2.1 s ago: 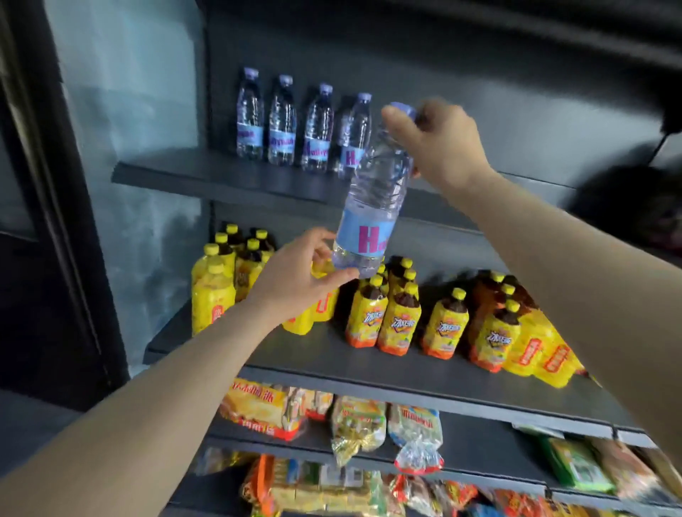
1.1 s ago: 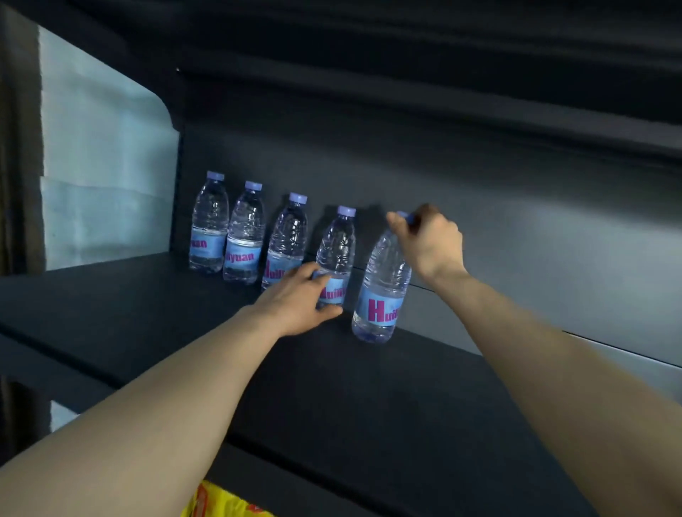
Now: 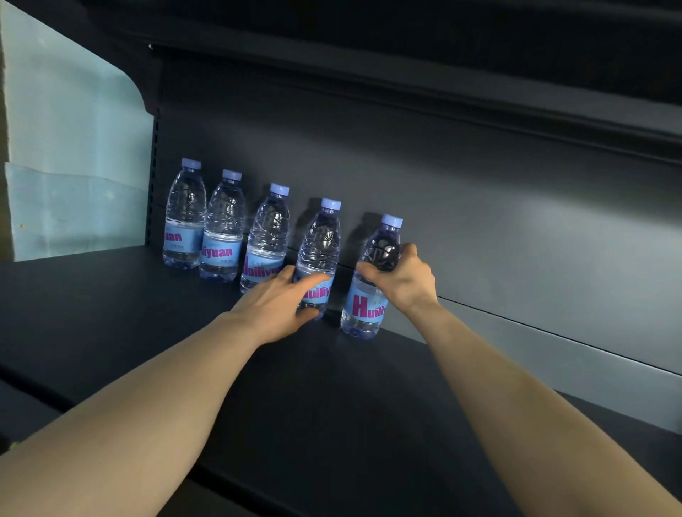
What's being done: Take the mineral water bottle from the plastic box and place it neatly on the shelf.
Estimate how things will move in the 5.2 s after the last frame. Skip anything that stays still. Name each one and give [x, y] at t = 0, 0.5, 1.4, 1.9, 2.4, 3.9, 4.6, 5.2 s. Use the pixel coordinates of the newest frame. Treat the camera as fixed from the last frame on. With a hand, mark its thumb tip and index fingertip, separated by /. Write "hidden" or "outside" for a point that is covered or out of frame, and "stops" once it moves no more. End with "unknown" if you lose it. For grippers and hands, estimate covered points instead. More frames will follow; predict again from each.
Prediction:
clear water bottle with blue label: hidden hidden hidden hidden outside outside [481, 384] [456, 301]
left hand: [318, 308]/[328, 268] [315, 291]/[319, 252] outside outside outside outside [304, 384]/[314, 327] [369, 321]/[387, 284]
right hand: [359, 264]/[392, 258] [386, 268]/[425, 257] outside outside outside outside [475, 310]/[575, 331] [450, 277]/[485, 279]

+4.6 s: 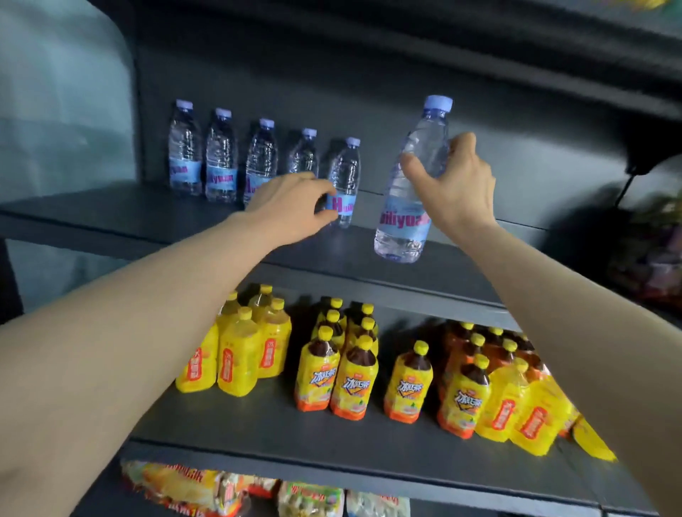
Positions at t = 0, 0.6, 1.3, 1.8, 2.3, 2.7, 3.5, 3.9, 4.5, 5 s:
clear water bottle with blue label: [415, 181] [400, 190] [387, 194] stops
left hand: [338, 210]/[334, 190] [347, 211]/[356, 186] [344, 218]/[355, 192] [344, 218]/[355, 192] [349, 198]/[348, 184] [326, 253]/[325, 233] outside outside outside outside
right hand: [411, 151]/[445, 159] [395, 175]/[416, 175] [389, 181]/[397, 181] [389, 182]/[392, 179] [402, 194]/[412, 187] [387, 267]/[405, 252] outside outside outside outside

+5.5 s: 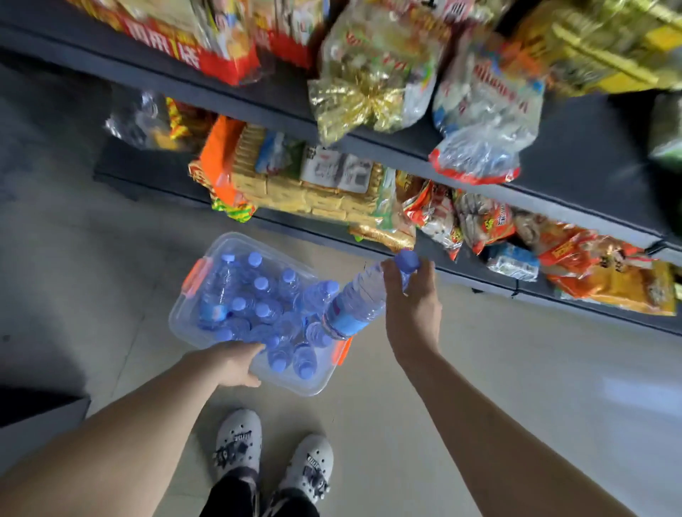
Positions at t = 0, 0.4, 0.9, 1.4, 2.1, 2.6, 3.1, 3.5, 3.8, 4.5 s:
left hand: [260, 380]/[261, 344] [182, 371]/[189, 332] unknown

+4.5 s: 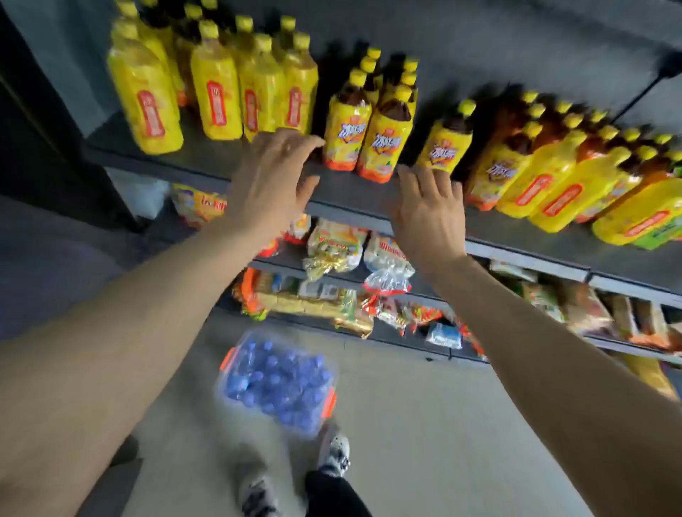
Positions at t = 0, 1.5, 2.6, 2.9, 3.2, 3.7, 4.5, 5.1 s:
clear water bottle with blue label: hidden [309, 366] [349, 272] [418, 133] outside outside outside outside
left hand: [313, 177]/[316, 142] [277, 407]/[267, 394] [275, 349]/[275, 342] [360, 243]/[355, 203] [475, 99]/[467, 57] outside outside outside
right hand: [391, 201]/[405, 171] [303, 370]/[320, 363] [340, 278]/[357, 251] [413, 120]/[441, 100] outside outside outside outside

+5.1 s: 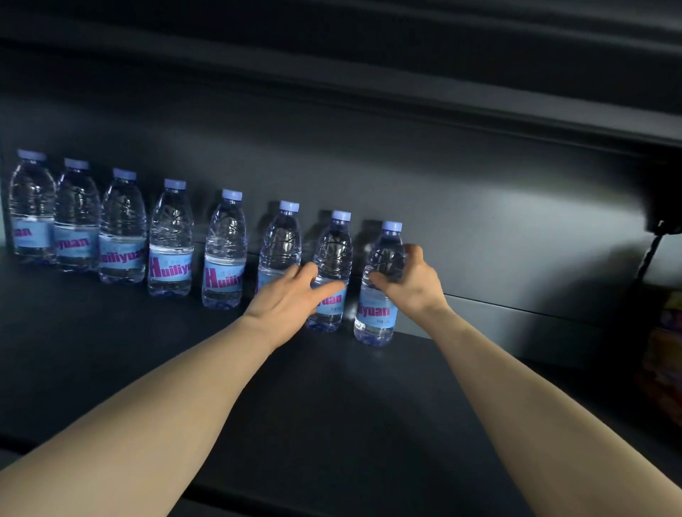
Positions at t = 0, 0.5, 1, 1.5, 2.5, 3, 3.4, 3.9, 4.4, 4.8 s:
left hand: [299, 307]/[340, 274] [316, 304]/[339, 275] [316, 304]/[340, 276] [278, 313]/[291, 270] outside outside outside outside outside unknown
right hand: [374, 274]/[399, 257] [374, 274]/[398, 260] [373, 274]/[400, 258] [361, 299]/[389, 277] outside outside outside outside outside outside

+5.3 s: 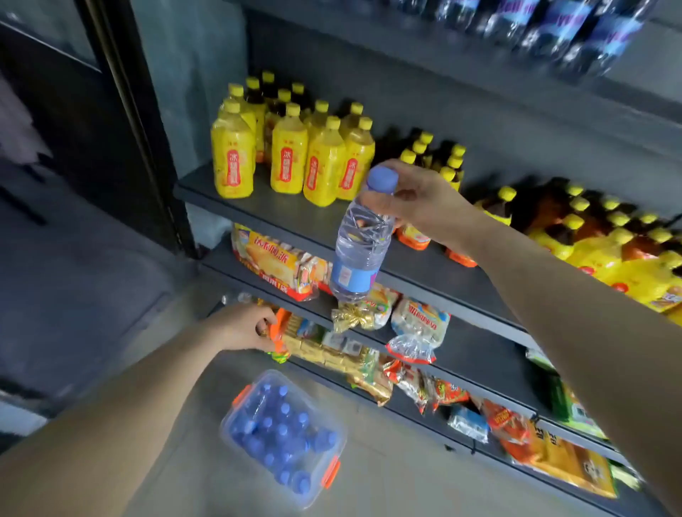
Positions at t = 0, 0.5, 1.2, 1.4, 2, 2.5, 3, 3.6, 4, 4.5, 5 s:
clear water bottle with blue label: [363, 235] outside outside outside outside outside outside outside outside outside hidden
left hand: [275, 348]/[274, 324] [239, 55]/[238, 44] outside outside outside outside outside outside outside outside [274, 244]/[272, 226]
right hand: [363, 202]/[371, 196] outside outside outside outside outside outside outside outside outside [327, 263]/[332, 251]

